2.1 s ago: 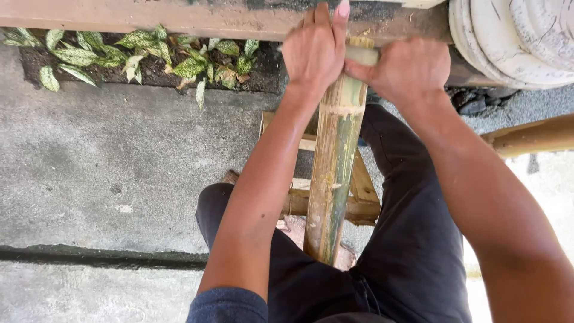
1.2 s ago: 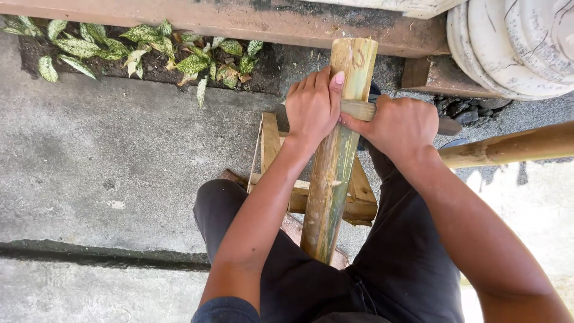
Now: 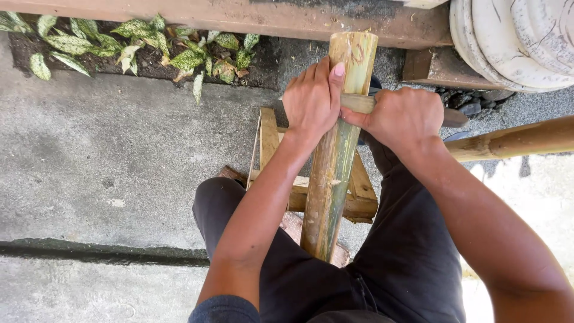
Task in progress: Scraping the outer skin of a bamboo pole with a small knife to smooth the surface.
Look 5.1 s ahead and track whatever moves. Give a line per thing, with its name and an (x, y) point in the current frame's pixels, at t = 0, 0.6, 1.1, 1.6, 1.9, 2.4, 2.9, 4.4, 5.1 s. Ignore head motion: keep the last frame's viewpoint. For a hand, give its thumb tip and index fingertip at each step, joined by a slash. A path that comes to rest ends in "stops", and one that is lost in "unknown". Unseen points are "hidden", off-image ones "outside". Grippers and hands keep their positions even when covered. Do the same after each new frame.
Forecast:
small knife with wooden handle: (370, 105) (371, 103) (373, 73) (374, 71) (376, 68) (375, 79) (375, 58) (376, 45) (391, 67)
left hand: (338, 64)/(324, 56) (339, 59)/(328, 53) (339, 39)/(329, 38) (342, 25)/(329, 25) (344, 23)/(328, 24) (343, 27)/(329, 26) (337, 20)/(323, 12) (343, 6)/(326, 8) (343, 95)/(314, 68)
right hand: (339, 116)/(388, 113) (342, 113)/(391, 114) (344, 88)/(395, 94) (344, 78)/(394, 82) (345, 79)/(393, 80) (345, 86)/(396, 99) (344, 74)/(396, 83) (347, 60)/(398, 73) (388, 76)/(397, 106)

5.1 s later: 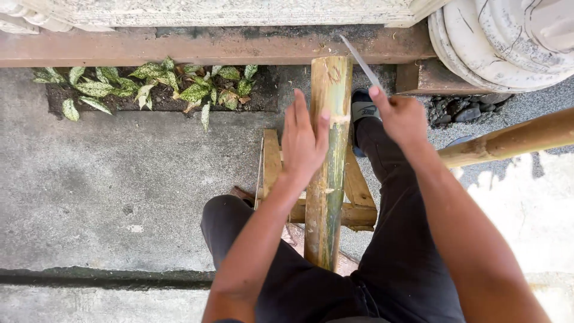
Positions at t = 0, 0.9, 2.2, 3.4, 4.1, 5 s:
small knife with wooden handle: (374, 82) (358, 120) (359, 118) (362, 115) (359, 107) (359, 109)
left hand: (326, 112)/(300, 90) (341, 88)/(321, 70) (343, 84)/(329, 68) (348, 79)/(331, 69) (343, 72)/(326, 78) (348, 73)/(323, 64)
right hand: (370, 91)/(385, 117) (333, 130)/(362, 126) (333, 130)/(360, 126) (336, 127)/(363, 124) (334, 119)/(366, 118) (335, 121)/(365, 121)

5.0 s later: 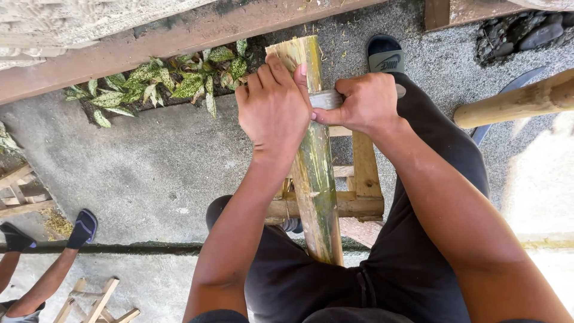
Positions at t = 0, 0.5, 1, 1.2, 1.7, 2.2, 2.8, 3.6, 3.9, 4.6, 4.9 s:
small knife with wooden handle: (332, 99) (332, 91) (332, 82) (332, 81) (330, 75) (327, 60) (329, 81) (325, 48) (333, 76) (344, 139) (340, 125)
left hand: (299, 62)/(268, 58) (299, 49)/(269, 58) (296, 41)/(274, 70) (295, 39)/(273, 68) (295, 33)/(272, 67) (293, 19)/(274, 68) (291, 44)/(273, 73) (294, 5)/(275, 56) (302, 34)/(276, 60) (302, 117)/(293, 111) (293, 104)/(295, 97)
right hand: (308, 117)/(352, 105) (307, 107)/(350, 96) (306, 101)/(351, 90) (306, 102)/(352, 89) (302, 96)/(347, 83) (300, 80)/(343, 68) (305, 99)/(347, 85) (299, 67)/(342, 59) (306, 92)/(347, 82) (318, 152)/(362, 143) (314, 145)/(365, 131)

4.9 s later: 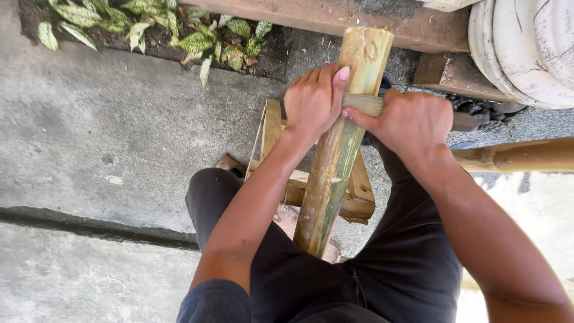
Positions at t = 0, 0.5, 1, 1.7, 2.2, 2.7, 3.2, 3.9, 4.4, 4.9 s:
small knife with wooden handle: (376, 106) (377, 102) (377, 92) (380, 79) (386, 47) (386, 47) (393, 22) (370, 142) (365, 123) (365, 100)
left hand: (342, 73)/(335, 72) (341, 64)/(333, 63) (341, 54)/(333, 59) (340, 41)/(327, 32) (346, 13)/(332, 9) (348, 6)/(333, 2) outside (340, 107)/(323, 91) (328, 87)/(317, 73) (322, 62)/(317, 56)
right hand: (345, 120)/(394, 118) (347, 116)/(398, 111) (346, 108)/(398, 105) (351, 94)/(407, 98) (356, 74)/(416, 79) (358, 61)/(416, 68) (360, 49)/(422, 57) (343, 151)/(387, 148) (335, 134)/(384, 129) (336, 110)/(387, 102)

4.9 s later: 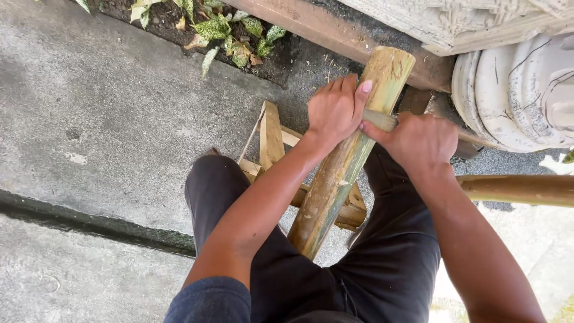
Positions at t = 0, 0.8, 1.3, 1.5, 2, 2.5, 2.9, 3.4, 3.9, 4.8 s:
small knife with wooden handle: (391, 124) (394, 114) (396, 108) (398, 106) (401, 108) (400, 104) (404, 93) (406, 97) (410, 79) (411, 85)
left hand: (367, 81)/(354, 75) (366, 71)/(353, 68) (368, 67)/(356, 70) (370, 65)/(358, 66) (376, 66)/(362, 68) (377, 61)/(363, 63) (380, 52)/(365, 59) (384, 45)/(369, 44) (386, 38)/(369, 34) (391, 32)/(372, 37)
right hand: (362, 126)/(405, 130) (363, 123)/(410, 133) (366, 117)/(416, 132) (369, 117)/(418, 135) (369, 117)/(416, 129) (371, 114)/(417, 130) (370, 106)/(420, 123) (378, 100)/(427, 120) (379, 89)/(430, 107) (381, 85)/(432, 105)

